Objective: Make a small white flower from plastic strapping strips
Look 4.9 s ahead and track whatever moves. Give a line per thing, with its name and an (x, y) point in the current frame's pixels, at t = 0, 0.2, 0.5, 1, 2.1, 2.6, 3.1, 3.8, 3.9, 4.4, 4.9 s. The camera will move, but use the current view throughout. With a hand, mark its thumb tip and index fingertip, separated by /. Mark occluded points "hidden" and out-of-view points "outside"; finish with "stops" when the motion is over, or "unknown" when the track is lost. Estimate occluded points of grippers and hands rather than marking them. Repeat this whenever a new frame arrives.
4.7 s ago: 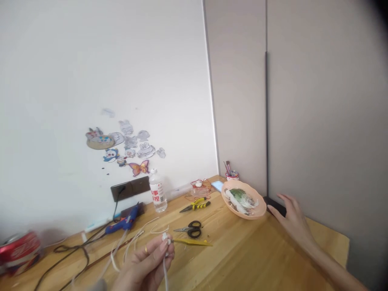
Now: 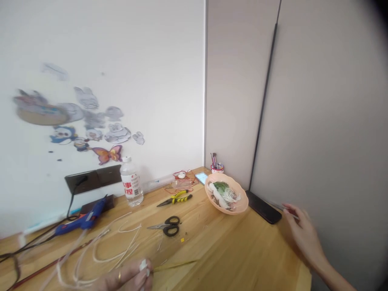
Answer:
white plastic strip flower: hidden (139, 271) outside hidden hidden outside hidden outside outside outside outside
yellow tweezers: hidden (173, 270) (126, 269) outside (134, 275) (137, 259) (168, 185) (124, 285) (127, 285) (133, 270) outside
right hand: (283, 207)/(281, 205) (225, 237)/(217, 219) (129, 283)/(107, 284) outside outside/(148, 255) (122, 288)/(152, 248) (167, 191)/(174, 198) outside outside outside outside

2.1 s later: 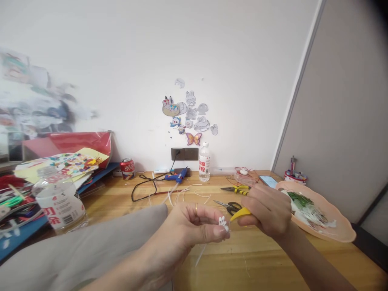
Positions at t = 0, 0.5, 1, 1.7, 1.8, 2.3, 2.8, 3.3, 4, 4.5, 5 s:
white plastic strip flower: (224, 224) (225, 218) (209, 250) (214, 215) (215, 215) (221, 218) (224, 224) (218, 218) (225, 243) (223, 250) (219, 250)
yellow tweezers: (240, 213) (241, 207) (257, 170) (243, 212) (245, 212) (250, 207) (245, 211) (241, 216) (259, 208) (261, 232) (292, 186)
left hand: (231, 234)/(230, 226) (231, 231)/(229, 220) (228, 252)/(220, 240) (222, 217)/(216, 205) (223, 219)/(215, 213) (224, 220)/(223, 219) (223, 226)/(225, 220) (220, 209)/(219, 208) (220, 207)/(235, 239) (234, 247)/(236, 248) (228, 242)/(228, 239)
right hand: (239, 221)/(243, 210) (241, 213)/(245, 207) (258, 173)/(259, 183) (222, 217)/(221, 220) (222, 216)/(220, 221) (223, 220)/(231, 230) (224, 225)/(228, 227) (215, 233)/(225, 238) (230, 223)/(233, 225) (226, 238)/(231, 238) (244, 191)/(246, 201)

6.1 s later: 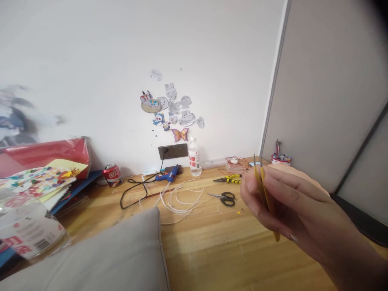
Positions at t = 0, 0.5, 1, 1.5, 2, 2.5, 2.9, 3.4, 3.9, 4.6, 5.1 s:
white plastic strip flower: hidden (200, 202) (207, 208) (208, 214) (205, 219) (197, 259) (186, 243) (199, 201) (200, 208) (202, 213) (200, 209)
yellow tweezers: (265, 198) (230, 204) (221, 202) (221, 209) (214, 219) (209, 212) (215, 204) (209, 202) (208, 211) (235, 240) (229, 236)
right hand: (260, 175)/(254, 198) (230, 201)/(213, 195) (227, 203)/(216, 202) (226, 211)/(228, 222) (220, 219)/(217, 227) (216, 218)/(212, 206) (205, 204)/(202, 210) (207, 207)/(214, 228) (210, 209)/(218, 243) (211, 212)/(222, 251) (213, 209)/(221, 248)

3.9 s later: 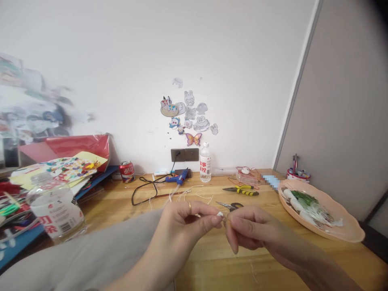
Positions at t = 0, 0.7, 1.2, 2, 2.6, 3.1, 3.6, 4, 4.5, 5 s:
white plastic strip flower: (220, 215) (224, 220) (222, 216) (224, 219) (228, 226) (211, 241) (205, 254) (211, 238) (218, 219) (216, 222)
yellow tweezers: (227, 219) (257, 253) (251, 248) (249, 239) (253, 248) (229, 219) (224, 217) (226, 227) (230, 225) (235, 224)
left hand: (222, 217)/(224, 223) (221, 220)/(234, 223) (221, 219)/(230, 223) (223, 223)/(234, 225) (224, 230)/(237, 232) (225, 222)/(228, 235) (223, 217)/(221, 231) (216, 215)/(222, 221) (220, 220)/(221, 238) (221, 224)/(222, 235)
right hand: (230, 217)/(236, 254) (231, 221)/(244, 262) (232, 218)/(243, 258) (233, 212)/(239, 249) (234, 226)/(249, 259) (237, 225)/(229, 227) (229, 225)/(224, 210) (223, 227)/(220, 242) (229, 231)/(235, 250) (226, 226)/(221, 228)

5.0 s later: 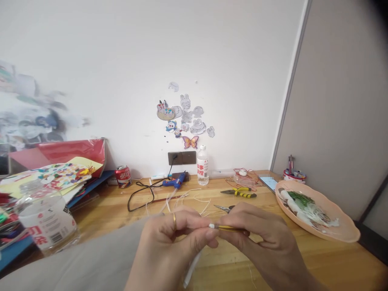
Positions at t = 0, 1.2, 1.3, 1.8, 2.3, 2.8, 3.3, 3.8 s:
white plastic strip flower: (211, 227) (208, 222) (208, 223) (209, 230) (209, 228) (208, 219) (212, 230) (219, 252)
yellow tweezers: (230, 229) (236, 227) (233, 228) (229, 230) (227, 234) (232, 221) (230, 220) (236, 230)
left hand: (216, 229)/(216, 241) (215, 221)/(214, 227) (213, 223)/(213, 228) (215, 231)/(213, 237) (218, 229)/(215, 232) (209, 216)/(216, 208) (217, 231)/(219, 235) (226, 248)/(226, 248)
right hand: (221, 231)/(217, 234) (219, 227)/(228, 232) (220, 227)/(224, 230) (235, 227)/(229, 229) (228, 228)/(231, 259) (233, 214)/(245, 246) (230, 219)/(238, 234) (236, 230)/(238, 253)

